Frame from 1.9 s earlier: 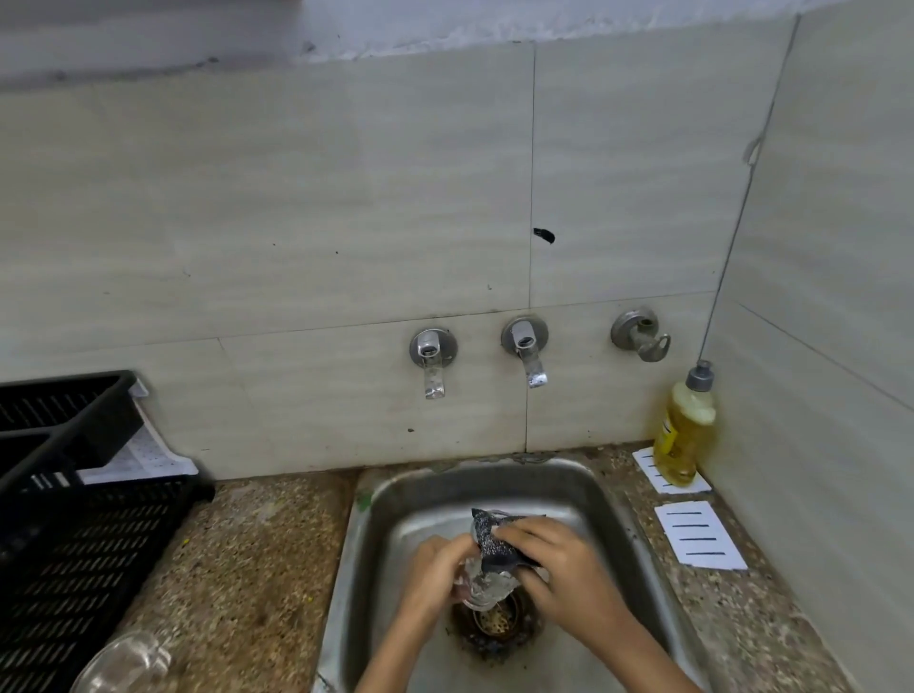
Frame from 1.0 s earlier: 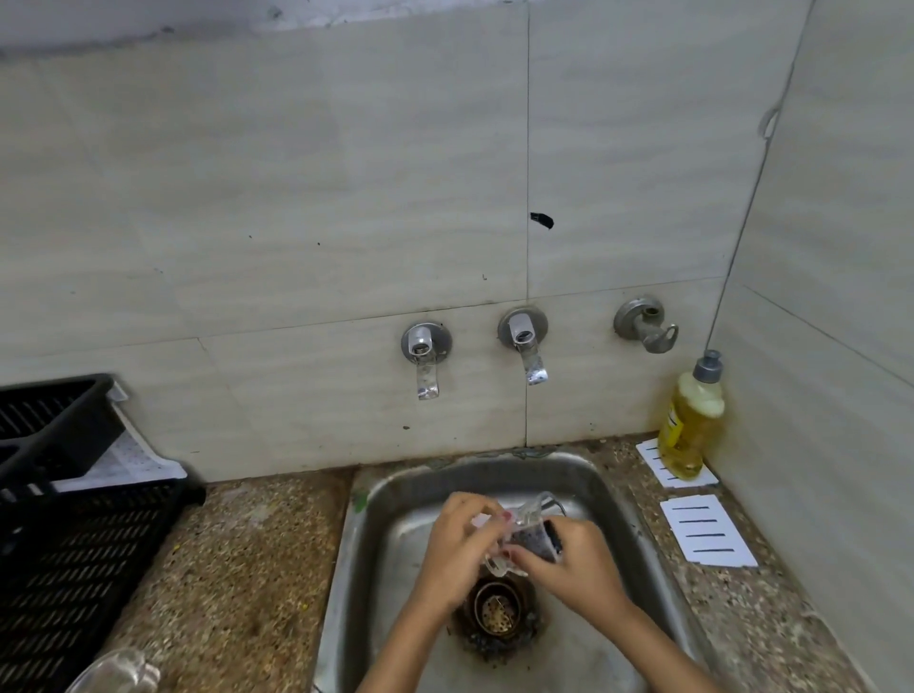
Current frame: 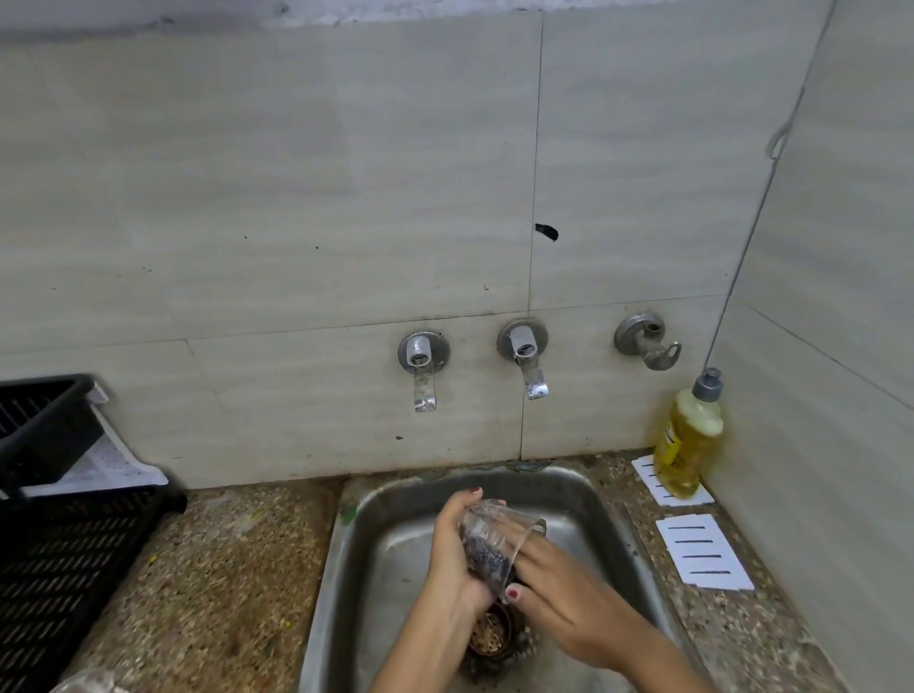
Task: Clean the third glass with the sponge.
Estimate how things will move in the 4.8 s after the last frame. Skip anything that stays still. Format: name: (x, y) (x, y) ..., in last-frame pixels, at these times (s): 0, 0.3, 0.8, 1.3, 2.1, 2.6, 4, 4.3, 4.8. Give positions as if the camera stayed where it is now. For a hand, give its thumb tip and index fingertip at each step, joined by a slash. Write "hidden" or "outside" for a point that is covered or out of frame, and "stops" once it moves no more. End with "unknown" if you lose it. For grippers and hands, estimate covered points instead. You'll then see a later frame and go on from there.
clear glass mug: (498, 543) (503, 541) (506, 534) (514, 548) (522, 544) (498, 556) (505, 550) (505, 546) (519, 553)
dark scrubbing sponge: (490, 557) (496, 548) (499, 536) (529, 552) (531, 556) (493, 559) (501, 550) (507, 563) (531, 581)
left hand: (491, 492)/(509, 508) (498, 505)/(508, 509) (522, 511)/(531, 507) (529, 559)/(534, 510) (528, 567)/(529, 529) (501, 512)/(493, 518) (494, 500)/(502, 521) (513, 534)/(510, 500) (540, 555)/(539, 517)
right hand: (503, 581)/(479, 517) (492, 555)/(473, 523) (500, 544)/(484, 503) (523, 513)/(501, 513) (526, 526)/(506, 517) (503, 534)/(477, 530) (481, 535)/(468, 544) (504, 521)/(493, 511) (511, 530)/(512, 522)

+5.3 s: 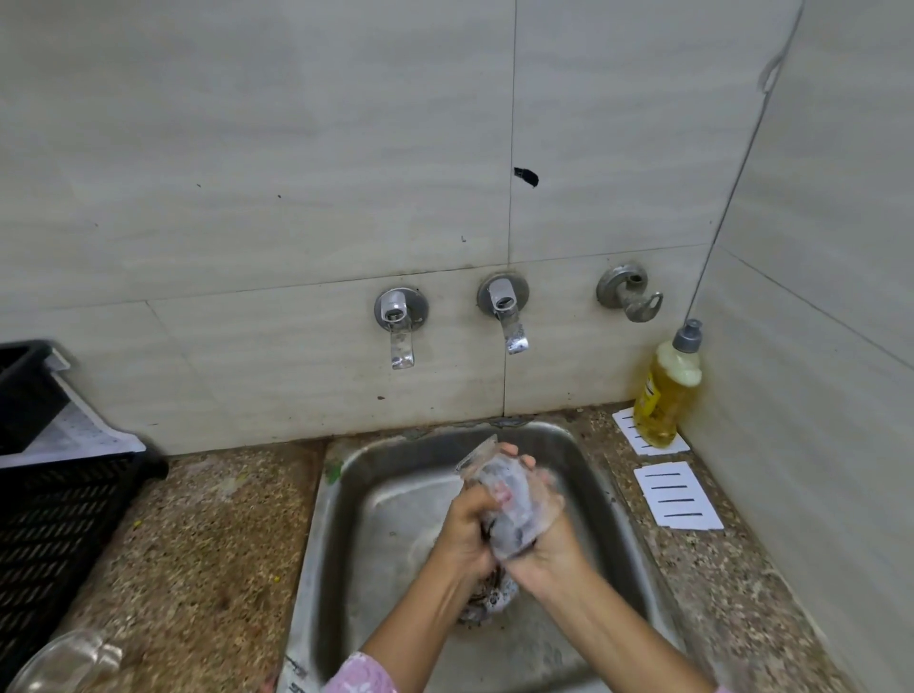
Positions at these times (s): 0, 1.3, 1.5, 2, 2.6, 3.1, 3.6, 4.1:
clear glass mug: (503, 497) (517, 517) (506, 513) (509, 517) (488, 510) (489, 523) (499, 521) (478, 516)
dark scrubbing sponge: (510, 512) (513, 524) (519, 529) (508, 516) (488, 503) (511, 526) (502, 530) (567, 477)
left hand: (536, 494)/(533, 469) (543, 488)/(530, 491) (524, 503)/(522, 473) (513, 479)/(517, 485) (478, 473)/(500, 472) (496, 481)/(513, 488) (513, 484)/(517, 484) (455, 467)/(496, 484)
right hand: (494, 453)/(500, 454) (500, 492)/(486, 501) (500, 472)/(492, 472) (490, 498)/(481, 508) (470, 505)/(457, 478) (492, 496)/(473, 492) (483, 507)/(475, 502) (550, 461)/(553, 447)

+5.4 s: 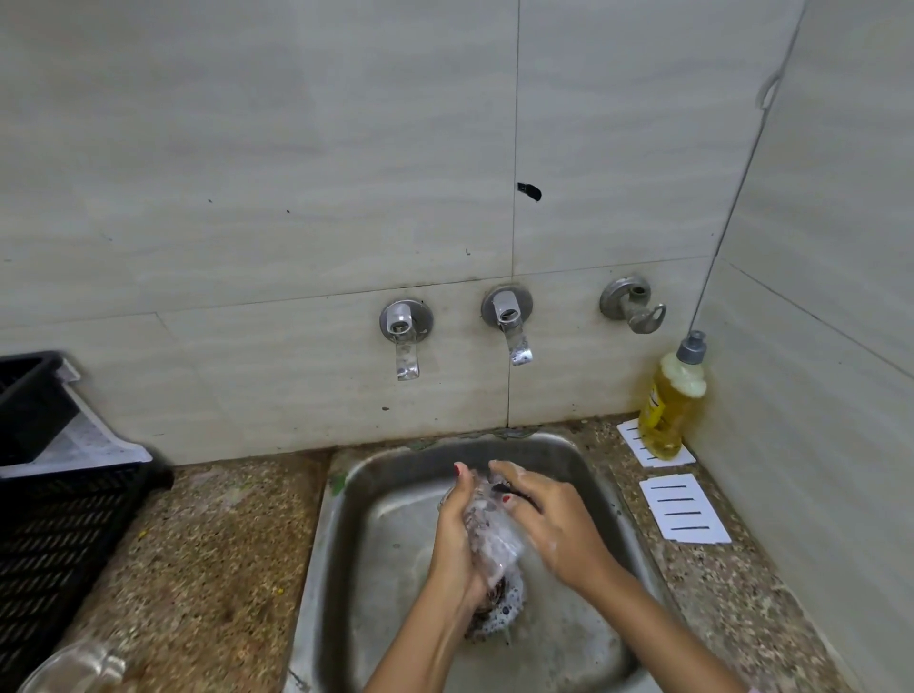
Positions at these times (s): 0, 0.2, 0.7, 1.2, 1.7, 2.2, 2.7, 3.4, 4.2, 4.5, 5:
clear glass mug: (491, 533) (489, 538) (504, 533) (502, 516) (519, 537) (511, 524) (497, 524) (513, 485) (516, 498) (522, 510) (523, 491)
dark scrubbing sponge: (508, 494) (486, 504) (505, 485) (512, 470) (547, 542) (549, 516) (540, 478) (565, 457) (553, 463) (546, 485) (553, 483)
left hand: (477, 459)/(524, 483) (477, 462)/(518, 479) (501, 460)/(541, 479) (519, 459)/(545, 474) (528, 464)/(539, 496) (492, 489)/(532, 490) (511, 514)/(517, 506) (530, 493)/(512, 451) (506, 472)/(510, 465) (538, 508)/(522, 454) (537, 493)/(520, 463)
right hand: (495, 495)/(485, 447) (483, 472)/(465, 437) (510, 477)/(510, 464) (518, 463)/(502, 448) (505, 520)/(498, 521) (486, 548)/(516, 483) (499, 496)/(520, 436) (549, 443)/(540, 457) (551, 462)/(533, 457) (537, 464)/(510, 488) (553, 459)/(535, 484)

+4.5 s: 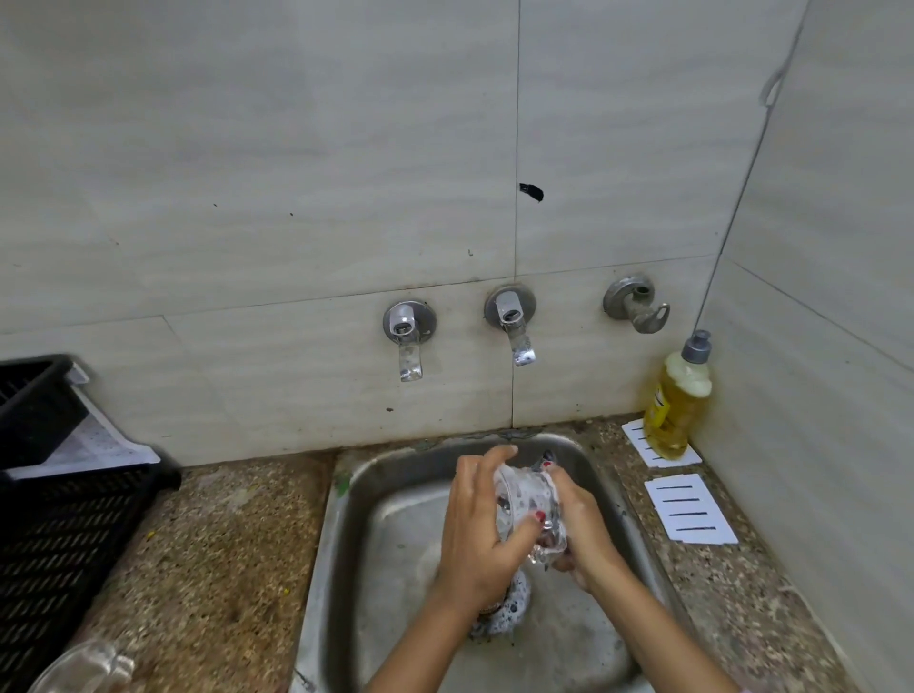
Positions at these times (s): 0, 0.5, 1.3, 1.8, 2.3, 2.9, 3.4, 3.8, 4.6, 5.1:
clear glass mug: (526, 510) (527, 491) (524, 500) (523, 488) (541, 503) (520, 521) (520, 506) (525, 511) (513, 492) (506, 464)
dark scrubbing sponge: (550, 486) (556, 483) (561, 464) (572, 464) (566, 525) (563, 478) (565, 464) (554, 462) (577, 462) (561, 480)
left hand: (541, 509)/(525, 455) (540, 493)/(523, 464) (526, 466)/(514, 467) (544, 470)/(516, 449) (561, 518)/(538, 466) (527, 473)/(560, 511) (522, 471)/(512, 461) (517, 473)/(513, 478) (500, 462)/(518, 472) (521, 460)/(478, 454)
right hand: (541, 465)/(514, 488) (556, 459)/(539, 484) (556, 456)/(552, 442) (563, 453)/(549, 470) (564, 469)/(542, 502) (539, 478)/(542, 448) (547, 458)/(534, 480) (551, 456)/(536, 461) (538, 452)/(555, 449) (548, 456)/(551, 452)

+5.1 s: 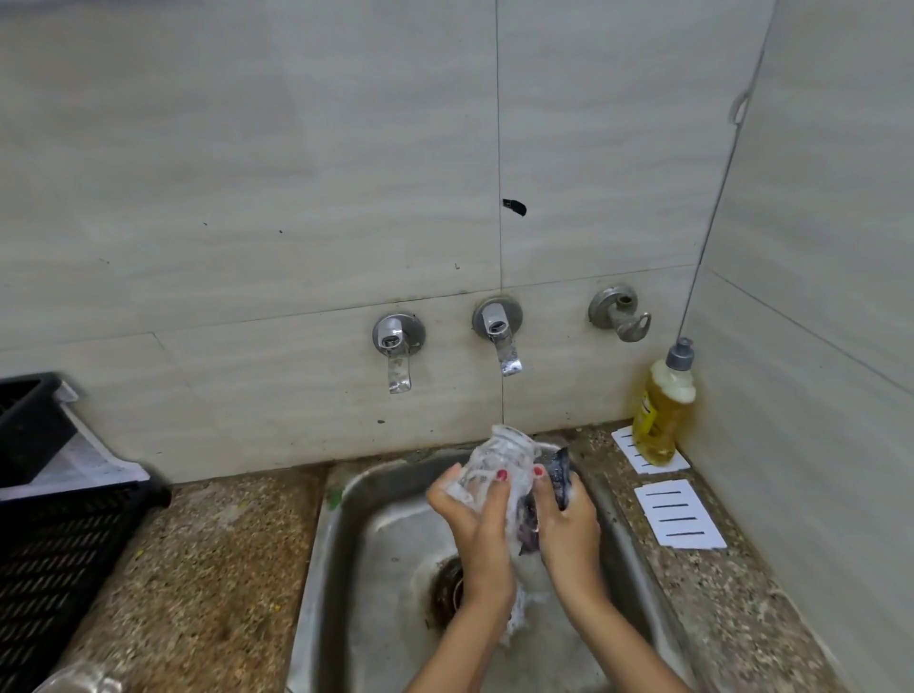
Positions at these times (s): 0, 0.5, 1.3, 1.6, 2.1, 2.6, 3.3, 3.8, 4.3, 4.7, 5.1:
clear glass mug: (494, 474) (507, 514) (509, 510) (496, 500) (474, 482) (485, 509) (497, 521) (501, 519) (499, 525) (481, 518) (492, 531)
dark scrubbing sponge: (550, 489) (533, 451) (505, 519) (492, 508) (471, 492) (485, 519) (496, 535) (494, 528) (494, 536) (512, 537) (598, 496)
left hand: (509, 470)/(467, 465) (518, 464)/(543, 473) (505, 481)/(499, 492) (487, 470)/(506, 468) (461, 452)/(491, 452) (479, 472)/(490, 480) (495, 470)/(505, 496) (487, 474)/(503, 483) (484, 490)/(507, 502) (462, 473)/(473, 497) (468, 491)/(492, 505)
right hand: (536, 465)/(540, 462) (510, 449)/(516, 444) (506, 519)/(492, 518) (492, 508)/(475, 518) (483, 513)/(451, 480) (500, 490)/(474, 492) (497, 492)/(488, 496) (482, 514)/(469, 514) (481, 531)/(476, 541) (499, 522)/(484, 516) (597, 495)/(592, 485)

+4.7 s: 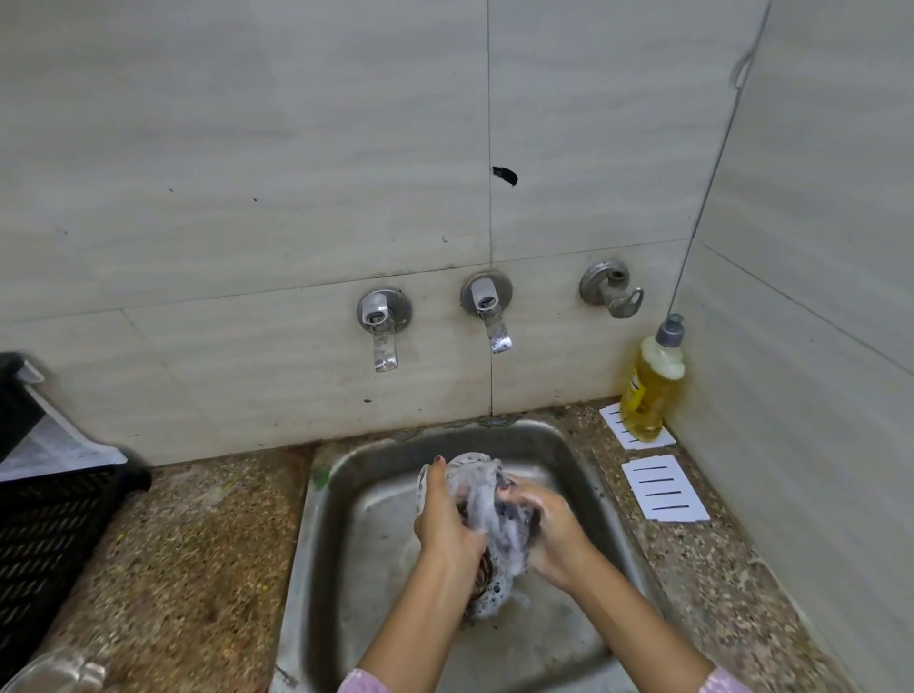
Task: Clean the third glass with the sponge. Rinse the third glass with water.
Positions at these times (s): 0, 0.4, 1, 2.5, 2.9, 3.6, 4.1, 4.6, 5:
clear glass mug: (470, 494) (481, 507) (503, 513) (487, 443) (483, 421) (491, 395) stops
dark scrubbing sponge: (503, 514) (588, 476) (658, 457) (639, 467) stops
left hand: (451, 451)/(462, 474) (457, 468)/(481, 481) (487, 476)/(516, 481) (483, 418)/(510, 414) (471, 403)/(495, 393) (476, 384)/(502, 370) (478, 384)/(506, 371) (480, 378)/(502, 368) (463, 368)/(488, 366)
right hand: (489, 499)/(473, 493) (587, 471)/(581, 461) (679, 482)/(676, 457) (516, 288)/(519, 282) (471, 288)/(498, 299) (477, 291)/(497, 300) (512, 293)/(501, 293) (510, 282)/(491, 266) (482, 403)/(477, 405)

